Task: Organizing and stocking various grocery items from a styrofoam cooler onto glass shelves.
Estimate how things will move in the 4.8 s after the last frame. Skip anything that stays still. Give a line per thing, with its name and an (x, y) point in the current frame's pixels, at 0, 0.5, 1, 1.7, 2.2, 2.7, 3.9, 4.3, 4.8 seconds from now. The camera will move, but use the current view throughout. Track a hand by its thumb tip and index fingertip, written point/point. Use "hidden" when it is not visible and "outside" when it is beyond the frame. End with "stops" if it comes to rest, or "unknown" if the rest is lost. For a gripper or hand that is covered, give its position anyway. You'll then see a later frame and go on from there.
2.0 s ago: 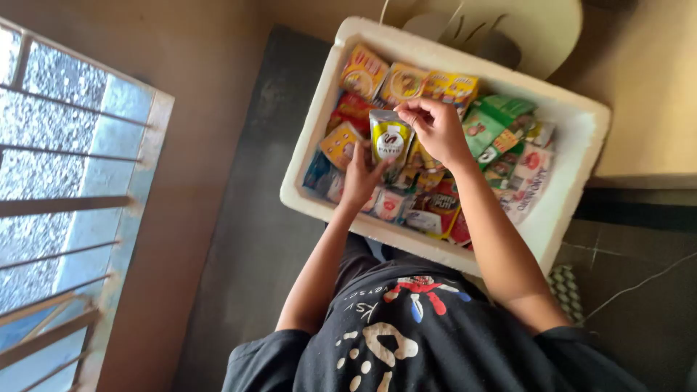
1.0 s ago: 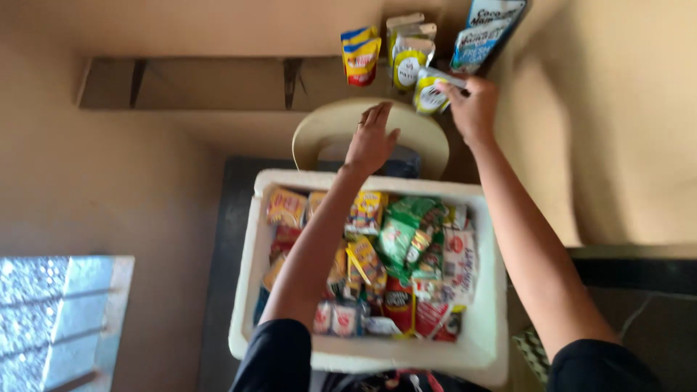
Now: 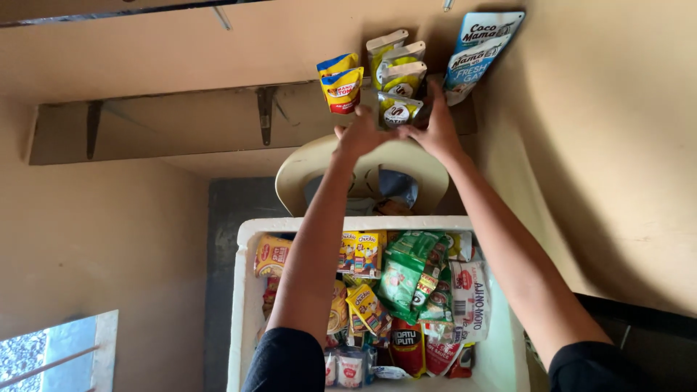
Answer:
yellow-green Patis pouch: (399, 111) (401, 95) (408, 98) (413, 98) (407, 95) (415, 100) (407, 101) (409, 106) hidden
left hand: (406, 137)/(358, 106) (401, 119)/(367, 71) (405, 121)/(380, 62) (411, 118)/(388, 77) (415, 118)/(378, 62) (411, 122)/(379, 57) (407, 119)/(385, 103) (406, 125)/(382, 93) (369, 220)/(372, 204)
right hand: (400, 131)/(433, 80) (397, 125)/(410, 94) (403, 112)/(434, 80) (416, 113)/(426, 72) (416, 110)/(423, 63) (412, 121)/(430, 68) (410, 127)/(415, 99) (407, 123)/(423, 99) (421, 205)/(411, 181)

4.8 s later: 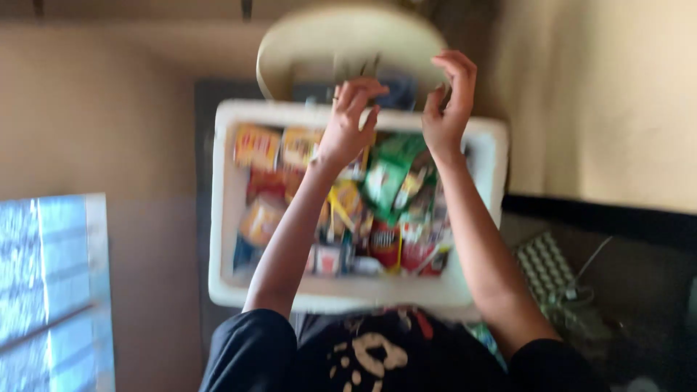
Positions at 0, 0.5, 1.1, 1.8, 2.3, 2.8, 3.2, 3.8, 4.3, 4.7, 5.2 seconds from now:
yellow Chuckie drink carton: (346, 203) (346, 203) (324, 184) (269, 106) stops
yellow Lucky Me noodle cup: (261, 221) (261, 221) (197, 188) (153, 176) (184, 150) (163, 192) (99, 213) outside outside outside outside
left hand: (375, 110)/(382, 90) (323, 193)/(304, 167) (234, 197)/(236, 183) (168, 177)/(155, 151) (173, 177)/(147, 152) (216, 210)/(160, 167) (168, 222)/(95, 181) outside outside outside outside
right hand: (441, 94)/(436, 60) (323, 211)/(316, 179) (295, 219)/(307, 165) (193, 186)/(174, 151) (215, 144)/(233, 129) (187, 197)/(204, 161) (123, 221)/(103, 195) outside outside outside outside

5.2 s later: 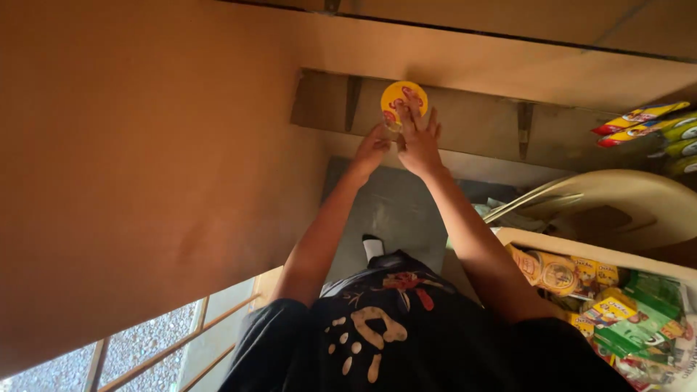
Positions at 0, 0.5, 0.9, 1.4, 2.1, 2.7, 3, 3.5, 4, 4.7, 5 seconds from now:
yellow Lucky Me noodle cup: (404, 106) (426, 126) stops
yellow Lucky Me noodle cup: (524, 265) (524, 265) (524, 265) (524, 265) (522, 257) (514, 260) (507, 273) (487, 257) (531, 286) (403, 257) (373, 248)
left hand: (389, 148)/(385, 122) (404, 190)/(409, 179) (420, 237)/(426, 218) (544, 318)/(546, 297) (534, 292)/(543, 293) (507, 286)/(517, 289) (511, 295)/(519, 297) (492, 278)/(493, 275) (535, 318)/(530, 318) (378, 301)/(379, 281) (330, 258)/(356, 247)
right hand: (402, 138)/(398, 103) (408, 213)/(403, 181) (431, 270)/(430, 239) (547, 337)/(558, 310) (540, 296)/(539, 272) (524, 298)/(519, 281) (538, 308)/(541, 301) (569, 353)/(569, 327) (561, 358)/(614, 327) (415, 331)/(440, 279) (359, 321)/(386, 262)

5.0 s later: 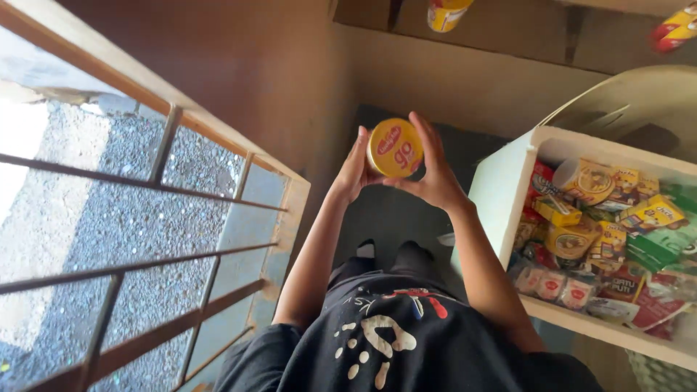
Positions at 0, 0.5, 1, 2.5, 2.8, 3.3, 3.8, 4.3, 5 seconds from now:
yellow Lucky Me noodle cup: (446, 13) (446, 13) outside (374, 31) stops
yellow Lucky Me noodle cup: (394, 149) (428, 31) outside outside stops
yellow Lucky Me noodle cup: (585, 181) (585, 181) (585, 181) (585, 181) (585, 181) (585, 181) (553, 183) (545, 199) (454, 99)
left hand: (359, 130)/(382, 131) (377, 70)/(378, 58) outside (448, 91)/(455, 62) (494, 155)/(507, 135) (517, 226)/(540, 197) (535, 206)/(523, 190) (547, 195)/(532, 186) (452, 106)/(427, 90)
right hand: (387, 179)/(420, 113) (408, 39)/outside outside (454, 88)/(467, 57) (514, 142)/(530, 118) (553, 228)/(565, 202) (561, 192)/(589, 172) (563, 212)/(594, 193) (449, 120)/(471, 82)

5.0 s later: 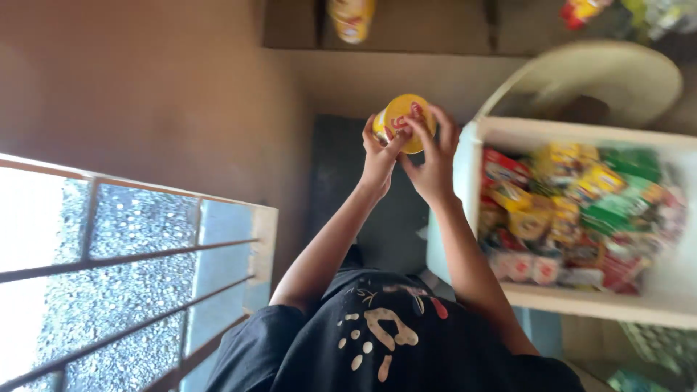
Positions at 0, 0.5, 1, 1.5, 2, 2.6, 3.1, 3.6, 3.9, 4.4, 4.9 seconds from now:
yellow Lucky Me noodle cup: (352, 26) (352, 26) (329, 33) (331, 27) (338, 29) (336, 30) (337, 24) (346, 16) (349, 22) (346, 25) (350, 33)
yellow Lucky Me noodle cup: (351, 5) (351, 5) (351, 5) (351, 5) (332, 2) outside outside outside outside outside outside
yellow Lucky Me noodle cup: (405, 123) (373, 2) outside outside outside outside outside outside outside outside outside
left hand: (404, 133)/(378, 116) (340, 86)/(317, 58) (343, 45)/(307, 7) (338, 41)/(292, 1) (343, 27)/outside (345, 26)/outside (339, 8)/outside (339, 2)/outside (340, 3)/outside (343, 2)/outside (350, 21)/outside
right hand: (401, 149)/(415, 114) (350, 34)/outside outside (360, 54)/(361, 28) (333, 44)/(344, 2) (344, 44)/outside (336, 37)/outside (332, 47)/outside (353, 35)/outside (357, 33)/outside (359, 67)/(373, 32)

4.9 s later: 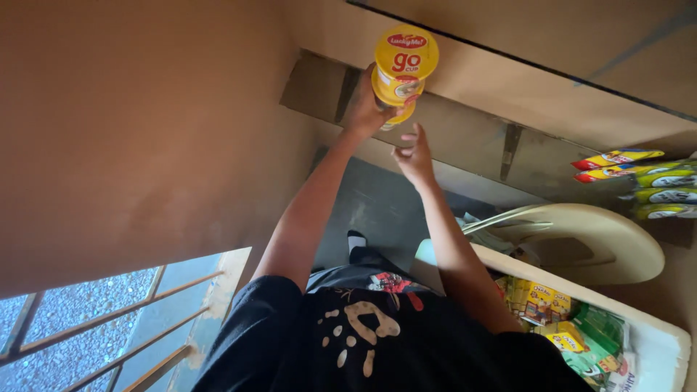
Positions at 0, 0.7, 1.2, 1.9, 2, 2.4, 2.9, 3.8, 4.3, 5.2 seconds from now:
yellow Lucky Me noodle cup: (396, 115) (387, 100) (362, 139) (362, 139) (362, 139) (362, 139) (362, 139) (362, 139) (410, 136) (409, 109)
yellow Lucky Me noodle cup: (396, 91) (373, 106) (373, 106) (373, 106) (373, 106) (373, 106) (373, 106) (373, 106) (417, 122) (419, 84)
yellow Lucky Me noodle cup: (405, 61) (432, 52) stops
yellow Lucky Me noodle cup: hidden hidden (489, 372) (489, 372) (489, 372) (525, 375) outside (497, 311) (476, 112) (461, 20)
left hand: (403, 111)/(378, 63) (368, 143)/(335, 101) (359, 177)/(360, 159) (422, 310)/(440, 301) (438, 331)/(455, 315) (483, 374)/(486, 367) (507, 386)/(499, 370) (475, 303)/(451, 247) (423, 140)/(404, 90) (421, 99)/(407, 44)
right hand: (396, 148)/(419, 121) (383, 130)/(381, 107) (379, 175)/(384, 160) (431, 317)/(448, 300) (450, 335)/(466, 321) (511, 388)/(513, 376) outside (484, 265)/(524, 232) (438, 109)/(522, 94) (440, 60)/(469, 11)

